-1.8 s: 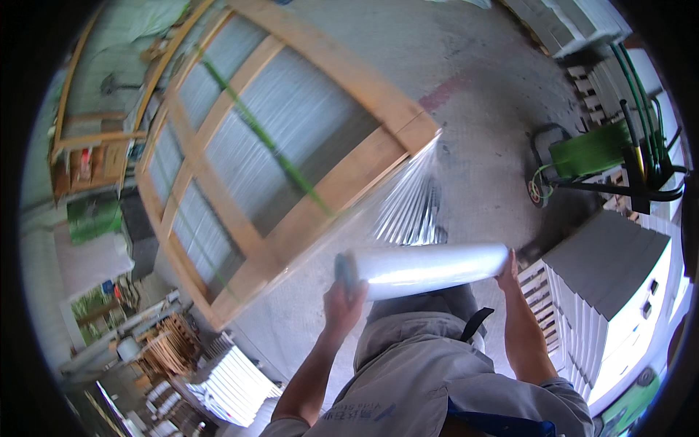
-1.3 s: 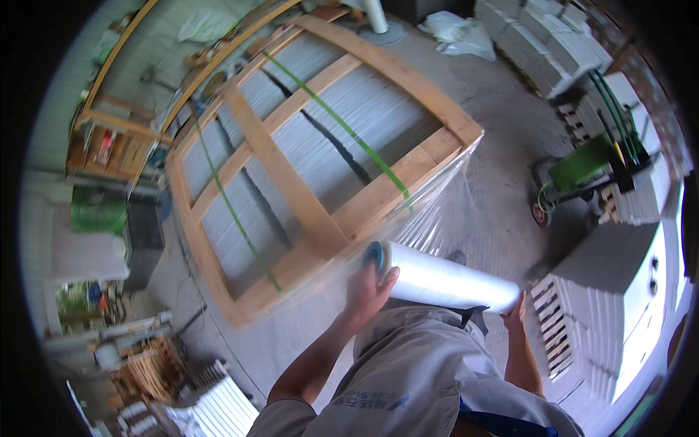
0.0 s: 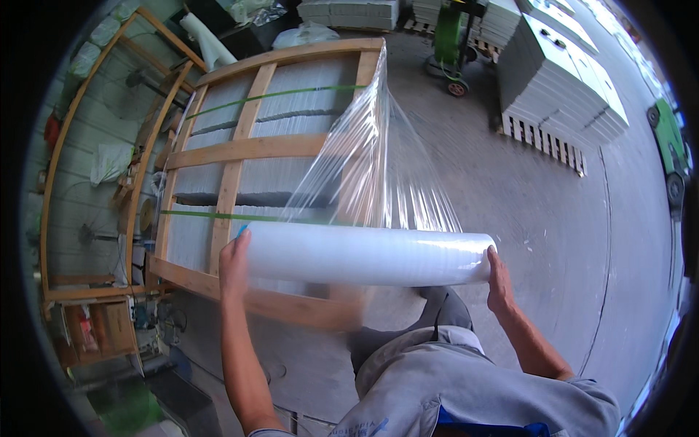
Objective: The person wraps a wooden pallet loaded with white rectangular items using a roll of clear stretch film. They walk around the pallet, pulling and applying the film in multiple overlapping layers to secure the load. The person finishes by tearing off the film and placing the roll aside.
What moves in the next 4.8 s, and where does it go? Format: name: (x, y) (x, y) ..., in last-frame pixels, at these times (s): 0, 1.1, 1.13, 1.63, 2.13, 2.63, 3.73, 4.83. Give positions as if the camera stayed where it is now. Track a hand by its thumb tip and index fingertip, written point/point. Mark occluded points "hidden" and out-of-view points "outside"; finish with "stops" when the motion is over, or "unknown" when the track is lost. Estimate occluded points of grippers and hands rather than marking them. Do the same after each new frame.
roll of clear stretch film: (367, 256) (317, 331) (318, 329) (307, 309) hidden hidden (298, 340) (308, 159)
left hand: (244, 233)/(254, 235) (270, 319)/(269, 319) (271, 315)/(271, 315) (276, 295)/(274, 291) (274, 294)/(273, 291) (270, 308)/(270, 307) (221, 301)/(224, 303) (238, 139)/(240, 149)
right hand: (497, 248)/(481, 260) (370, 352)/(374, 347) (370, 349)/(375, 344) (308, 320)/(311, 312) (356, 316)/(365, 312) (386, 316)/(391, 320) (380, 350)/(394, 345) (415, 135)/(416, 151)

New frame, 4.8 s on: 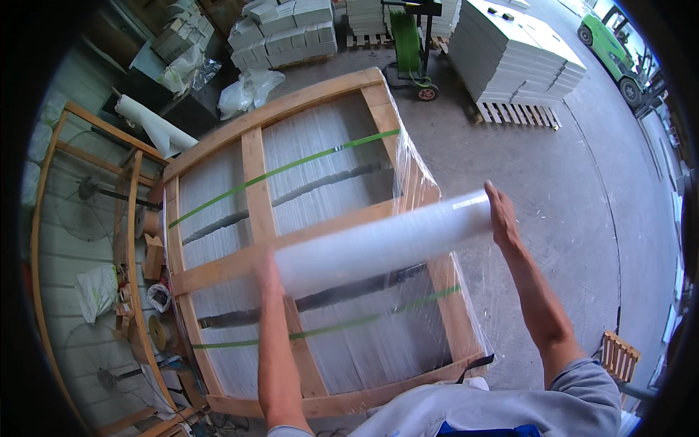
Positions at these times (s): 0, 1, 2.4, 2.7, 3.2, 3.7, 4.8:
roll of clear stretch film: (382, 244) (352, 126) (320, 129) (323, 140) (343, 147) (347, 143) (333, 135)
left hand: (267, 243)/(273, 253) (334, 123)/(318, 115) (289, 126)/(276, 120) (289, 136)/(276, 132) (313, 144)/(300, 139) (324, 141)/(310, 142) (331, 138)/(309, 149)
right hand: (490, 183)/(483, 194) (422, 152)/(440, 145) (501, 311)/(496, 318) (527, 275)/(525, 283) (502, 164)/(499, 174) (454, 90)/(454, 98) (298, 77)/(302, 84)

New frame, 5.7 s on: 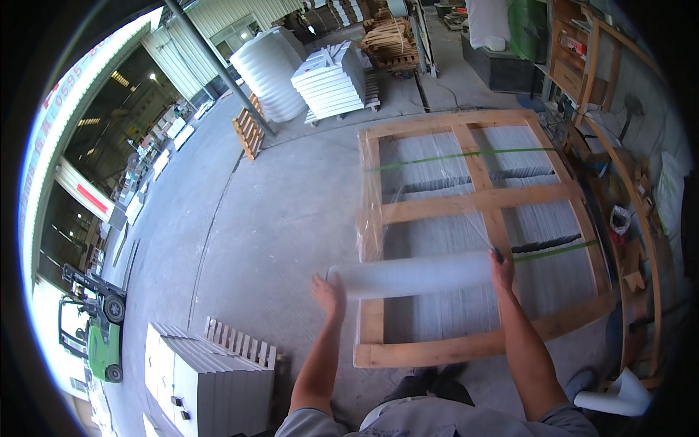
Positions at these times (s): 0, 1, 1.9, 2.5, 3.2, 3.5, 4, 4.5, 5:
roll of clear stretch film: (415, 275) (416, 330) (429, 388) (402, 377) hidden hidden hidden hidden hidden
left hand: (341, 273)/(323, 271) (322, 311)/(327, 325) (380, 389)/(374, 385) (382, 357)/(376, 353) (370, 369)/(365, 366) (368, 371)/(363, 369) (363, 370)/(359, 368) (358, 371)/(355, 370) (357, 376)/(354, 377)
right hand: (491, 251)/(495, 255) (504, 306)/(505, 320) (485, 384)/(491, 374) (479, 367)/(487, 367) (447, 372)/(449, 361) (465, 367)/(467, 359) (479, 369)/(481, 360) (497, 359)/(500, 356) (490, 359)/(488, 362)

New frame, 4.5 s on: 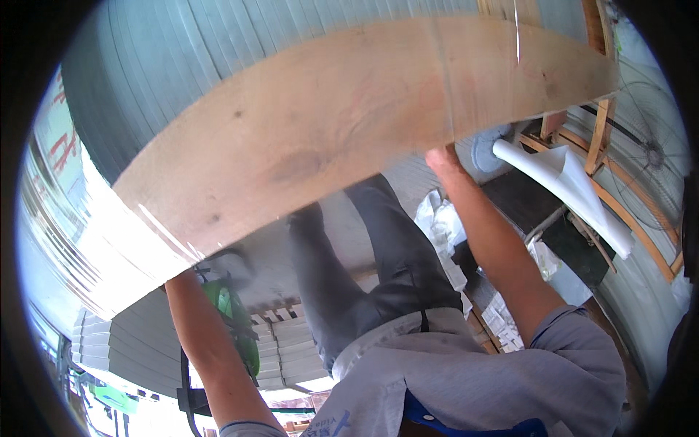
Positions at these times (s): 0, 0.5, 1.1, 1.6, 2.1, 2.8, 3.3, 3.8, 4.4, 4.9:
roll of clear stretch film: hidden hidden (302, 279) (192, 231) hidden hidden hidden hidden hidden hidden
left hand: (172, 216)/(171, 214) (176, 227)/(175, 226) (149, 316)/(159, 315) (50, 274)/(61, 264) unknown
right hand: (415, 102)/(414, 93) (386, 96)/(380, 101) (479, 187)/(483, 150) (596, 74)/(569, 75) unknown

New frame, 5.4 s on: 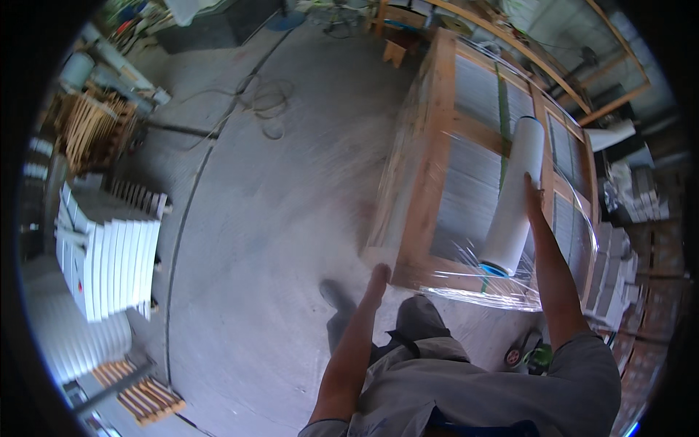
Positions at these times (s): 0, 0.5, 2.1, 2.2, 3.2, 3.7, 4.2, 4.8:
roll of clear stretch film: (518, 194) (511, 189) (463, 137) (460, 131) (377, 131) (388, 135) (380, 138) (373, 118)
left hand: (382, 266)/(389, 266) (366, 212)/(368, 224) (490, 85)/(482, 92) (485, 77)/(478, 85) (397, 90)/(398, 93) (404, 92)/(404, 94) (405, 91)/(405, 93) (400, 77)/(395, 78)
right hand: (524, 175)/(541, 189) (510, 172)/(531, 188) (445, 237)/(424, 247) (436, 229)/(415, 238) (353, 172)/(344, 178) (403, 97)/(411, 102) (384, 209)/(386, 212) (360, 174)/(345, 175)

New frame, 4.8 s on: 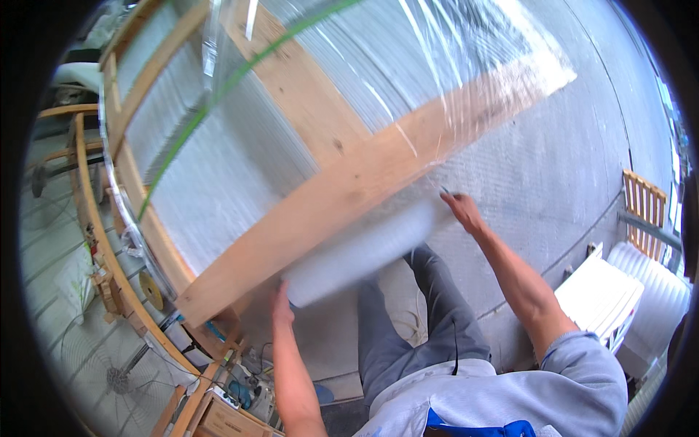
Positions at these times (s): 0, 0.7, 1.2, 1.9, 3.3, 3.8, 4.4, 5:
roll of clear stretch film: (366, 248) (332, 258) (242, 124) (187, 33) (164, 36) (157, 41) (152, 26) (187, 21)
left hand: (283, 280)/(285, 281) (202, 297)/(215, 297) (137, 200)/(148, 202) (118, 109)/(123, 118) (148, 270)/(154, 269) (129, 249)/(137, 248) (99, 154)/(105, 156) (104, 50)/(107, 54)
right hand: (442, 195)/(449, 208) (488, 125)/(492, 110) outside/(433, 10) outside (150, 49)/(158, 24) (146, 55)/(155, 31) (142, 67)/(147, 38) (149, 102)/(147, 106)

